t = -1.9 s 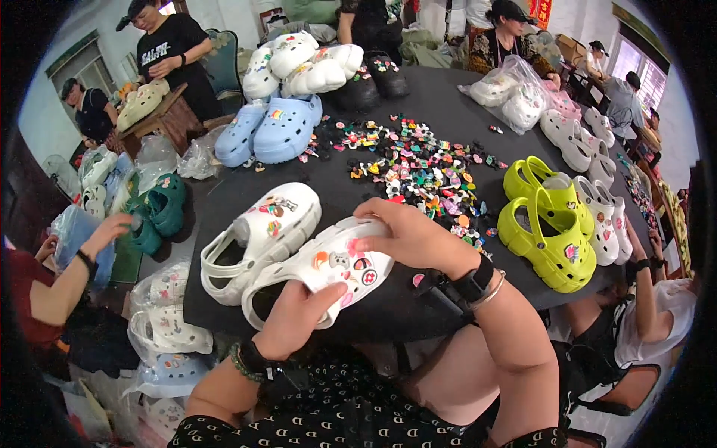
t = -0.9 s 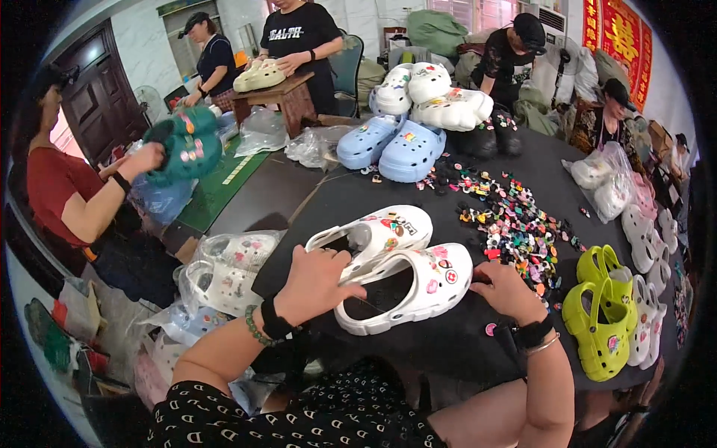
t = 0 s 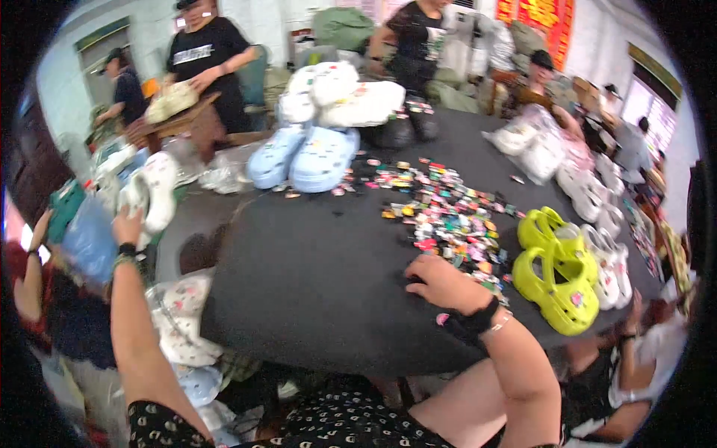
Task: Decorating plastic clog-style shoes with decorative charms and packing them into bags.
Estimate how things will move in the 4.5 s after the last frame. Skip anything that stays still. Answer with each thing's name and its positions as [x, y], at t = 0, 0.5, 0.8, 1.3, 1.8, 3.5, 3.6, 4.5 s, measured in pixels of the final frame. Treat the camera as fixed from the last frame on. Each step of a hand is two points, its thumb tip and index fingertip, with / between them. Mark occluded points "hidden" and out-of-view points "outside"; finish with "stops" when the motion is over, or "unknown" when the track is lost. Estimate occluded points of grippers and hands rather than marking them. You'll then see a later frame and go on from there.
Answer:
white clog with charms: [160, 190] [196, 194] stops
white clog with charms: [134, 202] [161, 234] stops
lime green clog: [556, 291] [556, 291] [545, 284] [543, 258] [419, 307] [449, 290] stops
lime green clog with paper stuffing: [555, 237] [555, 237] [544, 232] [547, 196] [378, 264] [438, 237] stops
plastic bag of white clogs: [183, 317] [183, 317] [183, 317] [183, 317] [183, 317] hidden [221, 308] [552, 351]
plastic bag of blue clogs: [196, 382] [196, 382] [196, 382] [196, 382] [196, 382] hidden hidden [524, 418]
left hand: [139, 209]/[124, 206] [256, 279]/[250, 259] [291, 297]/[287, 280] [291, 300]/[285, 280] [189, 325]/[158, 309] unknown
right hand: [408, 290]/[408, 276] [493, 226]/[491, 219] [564, 255]/[566, 238] [564, 243]/[572, 220] [433, 273]/[412, 260] [350, 315]/[338, 180] [330, 420]/[242, 115] [417, 421]/[410, 411]

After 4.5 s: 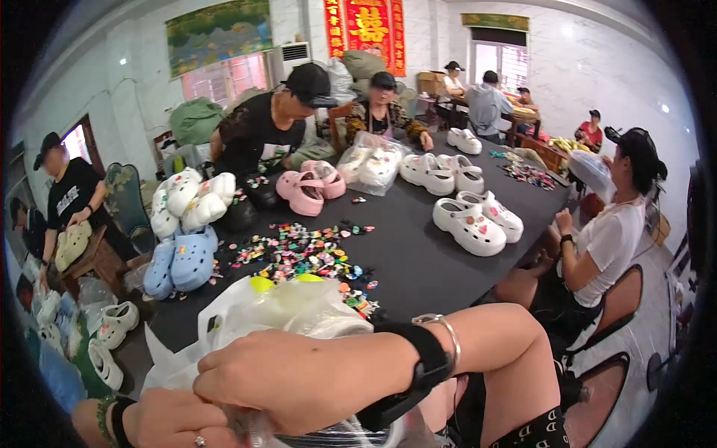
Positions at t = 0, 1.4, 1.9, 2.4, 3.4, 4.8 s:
plastic bag of white clogs: [297, 330] [339, 398] [381, 239] [424, 201] [478, 189] [478, 189]
plastic bag of blue clogs: [190, 353] [222, 394] [193, 362] [229, 365] [204, 357] [213, 379]
left hand: [227, 446]/outside [179, 430]/[131, 390] [115, 406]/[88, 372] [164, 337]/[150, 301] [167, 350]/[165, 313] [181, 427]/[163, 383]
right hand: [266, 414]/[241, 401] [295, 338]/[277, 329] [418, 177]/[411, 160] [474, 149]/[473, 140] [419, 214]/[421, 199] [318, 263]/[305, 215]

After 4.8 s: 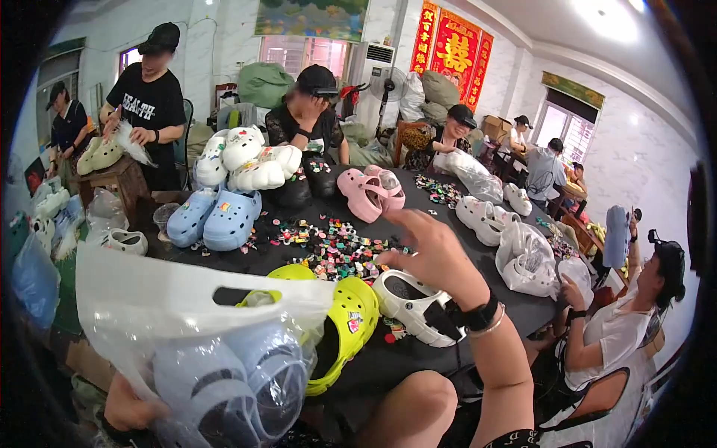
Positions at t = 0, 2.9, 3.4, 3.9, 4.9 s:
pair of white clogs with charms: [417, 305] [430, 286] [423, 299] [437, 291] [437, 291]
plastic bag of blue clogs: [218, 358] hidden [517, 250] stops
plastic bags of white and pink clogs: hidden hidden hidden [90, 314] [319, 327]
right hand: [385, 275]/[389, 222] [443, 265]/[441, 255] [432, 284]/[434, 281] [313, 371]/[295, 243] [402, 245]/[410, 233]

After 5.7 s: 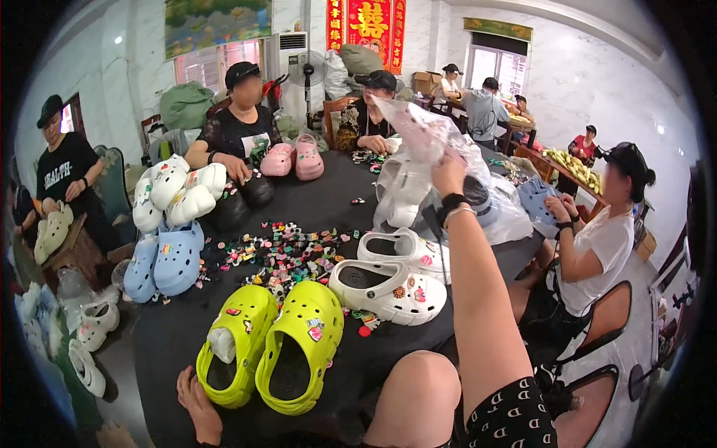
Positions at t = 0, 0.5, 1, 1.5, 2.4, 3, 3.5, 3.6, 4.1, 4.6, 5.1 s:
lime green clog: [300, 344] [300, 344] [300, 344] [304, 344] [233, 372] [227, 377] [230, 374] [230, 373] [229, 374] [229, 375] [217, 379]
lime green clog with paper stuffing: [235, 342] [235, 342] [235, 342] [232, 333] [194, 332] stops
small pink and white charm: hidden hidden hidden hidden hidden hidden hidden hidden hidden [253, 320] [230, 378]
left hand: [196, 384]/[194, 375] [203, 386]/[203, 379] [204, 387]/[190, 370] [284, 364]/[251, 343] [184, 369]/[186, 353] [198, 364]/[210, 370] [216, 364]/[221, 354] [217, 365]/[223, 355] [218, 371]/[220, 357] [219, 373]/[222, 359] [221, 379]/[224, 365]
right hand: [430, 167]/[437, 165] [455, 179]/[462, 187] [409, 230]/[407, 208] [329, 311]/[330, 275] [297, 310]/[291, 288] [316, 307]/[319, 297] [320, 320]/[318, 309] [316, 322]/[315, 308] [301, 333]/[300, 319] [255, 327]/[256, 319] [235, 379]/[231, 371]

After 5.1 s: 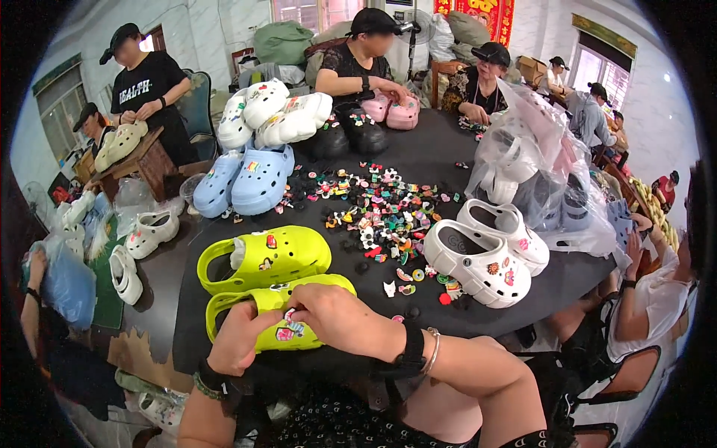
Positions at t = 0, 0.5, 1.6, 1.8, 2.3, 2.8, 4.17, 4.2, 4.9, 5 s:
left hand: [281, 315]/[288, 300] [290, 323]/[292, 308] [289, 329]/[292, 319] [287, 329]/[291, 324] [286, 322]/[286, 314] [291, 329]/[290, 312] [291, 328]/[291, 312] [292, 328]/[292, 311] [292, 319]/[291, 308] [293, 320]/[293, 308]
right hand: [297, 318]/[295, 309] [296, 320]/[297, 313] [299, 322]/[298, 288] [296, 321]/[295, 288] [298, 319]/[299, 284] [297, 325]/[296, 288] [304, 322]/[301, 290] stops

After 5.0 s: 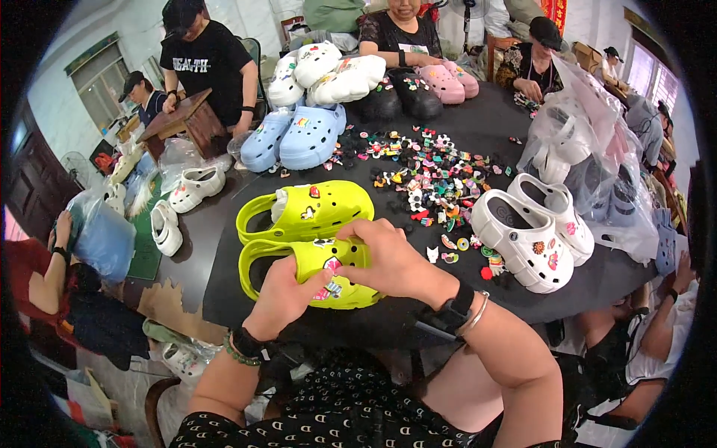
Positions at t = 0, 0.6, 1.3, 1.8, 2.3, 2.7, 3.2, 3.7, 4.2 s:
lime green clog: [313, 270] [305, 270] [315, 266] [315, 268] [224, 231] [201, 215] stops
lime green clog with paper stuffing: [307, 211] [307, 211] [308, 207] [298, 211] [184, 207] [169, 214] stops
small pink and white charm: [332, 265] [321, 266] [329, 245] [332, 246] [219, 201] [203, 202] stops
left hand: [330, 274]/[331, 262] [321, 271]/[324, 261] [273, 260]/[265, 228] [275, 258]/[266, 242] [191, 245]/[179, 240] [190, 241]/[178, 233] [232, 248]/[226, 229] [292, 278]/[286, 262] [298, 280]/[294, 265]
right hand: [345, 272]/[345, 239] [334, 271]/[338, 239] [363, 254]/[367, 228] [367, 254]/[369, 230] [387, 252]/[390, 230] [373, 262]/[376, 245] [381, 256]/[385, 242] [502, 210]/[516, 193] [546, 218]/[545, 213]

